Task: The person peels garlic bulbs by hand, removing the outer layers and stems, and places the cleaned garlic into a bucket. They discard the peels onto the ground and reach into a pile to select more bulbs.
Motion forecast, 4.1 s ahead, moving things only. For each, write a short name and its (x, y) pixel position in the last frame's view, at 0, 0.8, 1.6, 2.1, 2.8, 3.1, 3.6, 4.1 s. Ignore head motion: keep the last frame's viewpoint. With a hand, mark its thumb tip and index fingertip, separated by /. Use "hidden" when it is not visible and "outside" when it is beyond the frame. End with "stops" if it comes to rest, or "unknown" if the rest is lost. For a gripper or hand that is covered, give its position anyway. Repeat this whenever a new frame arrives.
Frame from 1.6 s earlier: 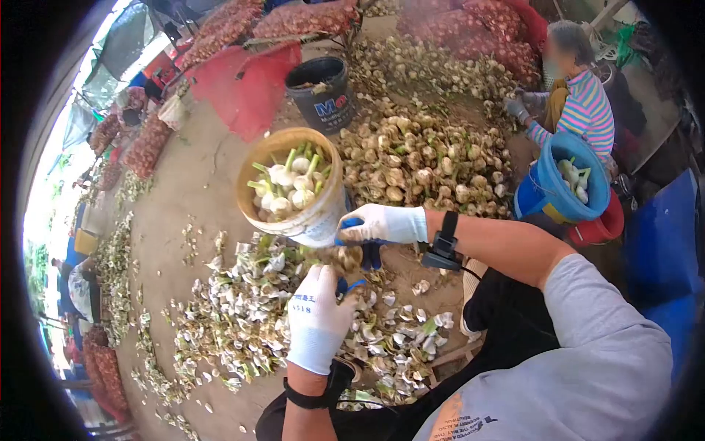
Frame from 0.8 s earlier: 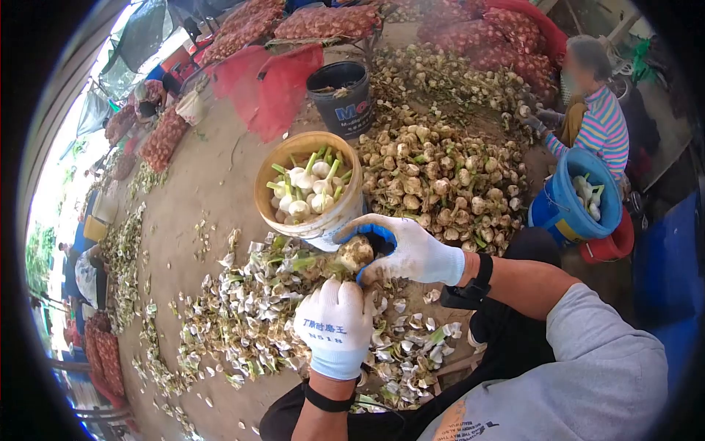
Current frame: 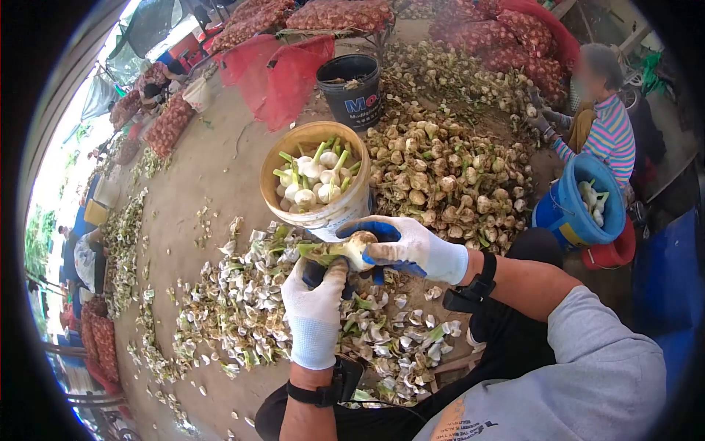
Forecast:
garlic bulb with green stem: (359, 249) (353, 240) (366, 248) (362, 268) (366, 235) (369, 234) (341, 182) (317, 184)
small blue-handled knife: hidden hidden (343, 271) (340, 278) (269, 274) (254, 282) (266, 292) (283, 296)
left hand: (338, 261)/(337, 249) (336, 254)/(332, 244) (348, 272)/(335, 257) (344, 279)/(341, 268) (283, 266)/(288, 261) (262, 280)/(258, 273) (271, 289)/(264, 290) (281, 298)/(274, 292)
right hand: (368, 251)/(345, 235) (370, 220)/(356, 219) (370, 264)/(358, 227) (370, 283)/(360, 258) (382, 226)/(375, 219) (386, 219)/(375, 212) (353, 165)/(343, 164) (373, 245)/(370, 236)

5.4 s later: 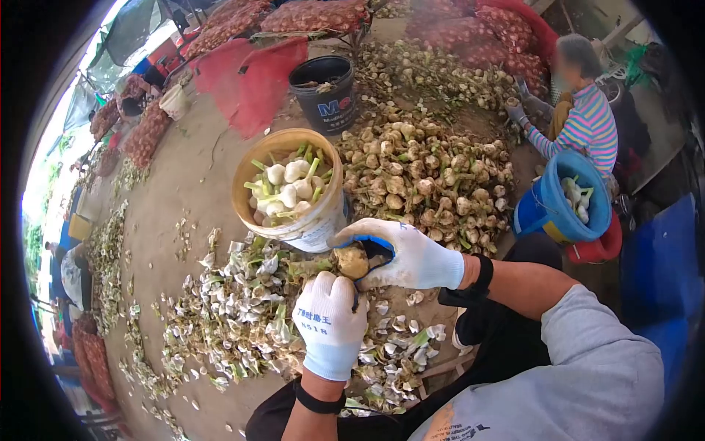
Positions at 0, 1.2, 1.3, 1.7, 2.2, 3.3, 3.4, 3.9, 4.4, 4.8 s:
garlic bulb with green stem: (350, 261) (337, 243) (338, 245) (336, 253) (344, 250) (326, 268) (326, 266) (329, 263) (317, 215) (274, 214)
small blue-handled knife: (356, 298) hidden hidden hidden hidden (297, 296) (311, 300) (227, 300) (198, 320) (228, 318)
left hand: (355, 297)/(346, 295) (316, 269)/(305, 256) (318, 271)/(308, 256) (315, 273)/(308, 261) (291, 312)/(272, 294) (308, 297)/(304, 292) (314, 302)/(303, 293) (238, 289)/(243, 284) (199, 321)/(192, 315) (229, 320)/(225, 323)
right hand: (358, 288)/(336, 240) (340, 249)/(323, 231) (339, 255)/(327, 231) (337, 245)/(335, 228) (345, 258)/(335, 227) (327, 265)/(320, 254) (324, 258)/(321, 251) (347, 256)/(333, 242) (325, 202)/(318, 194) (361, 221)/(364, 213)

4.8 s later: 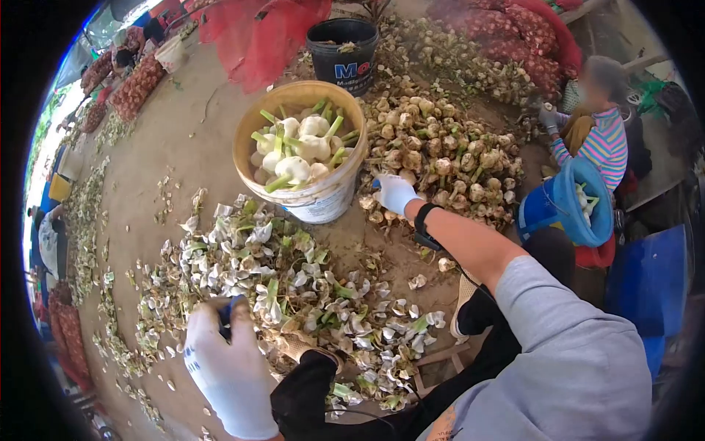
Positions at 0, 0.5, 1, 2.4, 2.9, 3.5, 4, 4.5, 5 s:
garlic bulb with green stem: hidden hidden (419, 250) (389, 248) (393, 238) (392, 245) (393, 243) (367, 271) (372, 278)
small blue-handled knife: (232, 308) (281, 300) (422, 292) hidden hidden hidden hidden (344, 292) (338, 295)
left hand: (234, 311)/(227, 315) (281, 305)/(272, 301) (425, 296)/(415, 287) (369, 265)/(357, 249) (373, 264)/(358, 248) (382, 275)/(368, 263) (283, 296)/(270, 279) (351, 290)/(341, 279) (353, 299)/(342, 289)
right hand: (376, 194)/(380, 185) (372, 212)/(377, 199) (430, 272)/(399, 233) (418, 236)/(375, 225) (405, 259)/(376, 213) (398, 233)/(386, 223) (405, 245)/(389, 219) (381, 289)/(369, 268) (386, 280)/(366, 258)

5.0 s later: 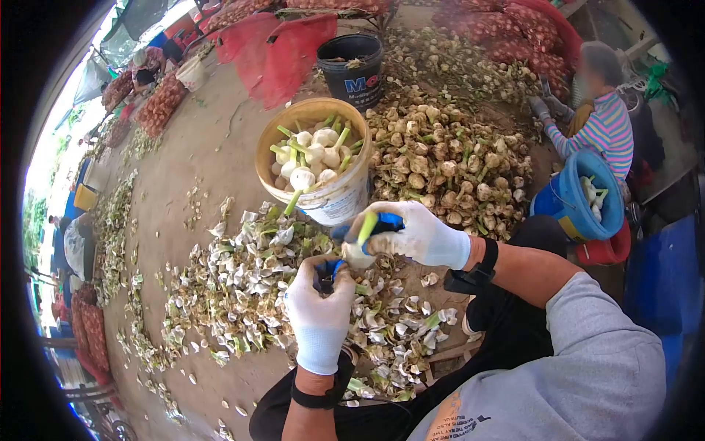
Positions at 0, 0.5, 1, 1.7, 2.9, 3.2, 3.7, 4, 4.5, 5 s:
garlic bulb with green stem: (357, 252) (357, 237) (366, 225) (354, 148) hidden hidden hidden hidden hidden hidden
garlic bulb with green stem: hidden hidden hidden hidden (384, 222) (393, 245) (382, 233) (390, 204) (369, 230) (377, 222)
small blue-handled knife: (333, 269) (327, 264) (287, 271) (309, 279) (376, 286) (394, 272) (388, 267) (384, 263) hidden hidden
left hand: (345, 272)/(337, 265) (340, 265)/(328, 257) (306, 264)/(296, 271) (317, 281)/(309, 275) (379, 289)/(367, 281) (397, 273)/(386, 268) (386, 265)/(379, 267) (394, 266)/(367, 287) (357, 247)/(352, 239) (362, 245)/(353, 231)
right hand: (368, 254)/(352, 237) (374, 232)/(361, 219) (387, 224)/(376, 213) (369, 139)/(360, 134) (393, 225)/(380, 212) (410, 266)/(386, 232) (391, 253)/(373, 216) (394, 225)/(385, 184) (379, 236)/(365, 210) (380, 234)/(367, 213)

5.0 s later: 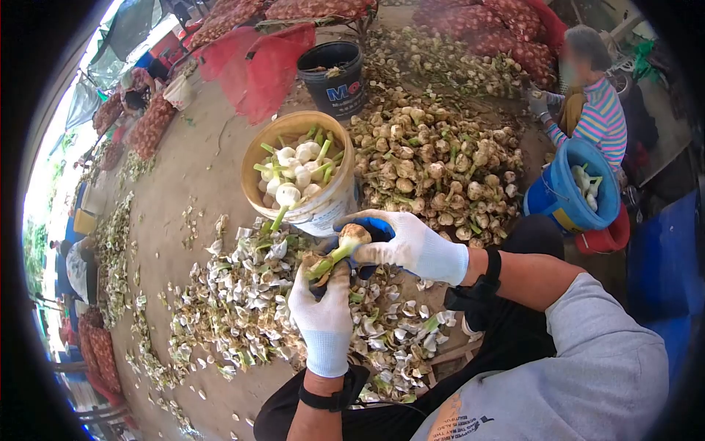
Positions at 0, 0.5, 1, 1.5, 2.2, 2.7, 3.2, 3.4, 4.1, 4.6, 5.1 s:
garlic bulb with green stem: (352, 239) (356, 244) (353, 246) (347, 264) (356, 251) (353, 213) (320, 180) stops
garlic bulb with green stem: hidden hidden hidden hidden hidden hidden hidden hidden (365, 248) (358, 244) (349, 252)
small blue-handled knife: hidden hidden (307, 292) (335, 284) (340, 285) (236, 295) (248, 293) (292, 286) (373, 277) hidden hidden
left hand: (339, 263)/(330, 250) (350, 273)/(341, 259) (313, 293)/(303, 279) (337, 290)/(331, 273) (344, 283)/(335, 273) (242, 290)/(239, 293) (255, 290)/(252, 292) (294, 288)/(288, 282) (377, 282)/(366, 278) (362, 277)/(355, 282) (331, 257)/(333, 262)
right hand: (353, 253)/(343, 230) (355, 242)/(349, 222) (357, 261)/(348, 229) (354, 282)/(341, 251) (353, 246)/(351, 237) (357, 201)/(348, 193) (447, 249)/(450, 247) (446, 270)/(445, 264) (372, 266)/(352, 236) (367, 264)/(346, 224) (358, 275)/(336, 233)

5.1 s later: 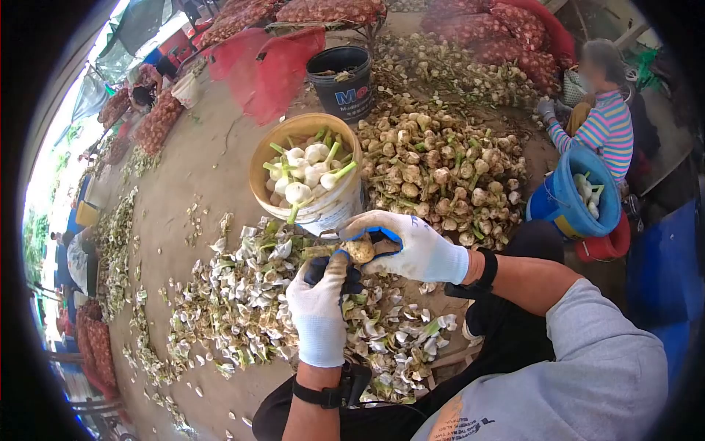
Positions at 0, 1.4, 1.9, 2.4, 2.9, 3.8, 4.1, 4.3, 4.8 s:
garlic bulb with green stem: (358, 249) (365, 228) (356, 253) (350, 265) (342, 249) (352, 191) hidden hidden hidden
small blue-handled knife: hidden hidden (339, 275) (332, 279) (354, 282) (254, 298) (273, 286) (304, 298) (330, 300)
left hand: (341, 253)/(342, 258) (312, 257)/(311, 254) (339, 278)/(331, 258) (337, 281)/(331, 270) (359, 286)/(349, 272) (262, 298)/(252, 305) (279, 293)/(269, 291) (302, 301)/(292, 292) (327, 308)/(315, 302)
right hand: (366, 271)/(346, 229) (373, 217)/(358, 211) (364, 266)/(349, 230) (362, 278)/(349, 252) (352, 247)/(352, 236) (365, 172)/(359, 172) (399, 183)/(407, 179) (416, 224)/(417, 222) (410, 262)/(409, 258)

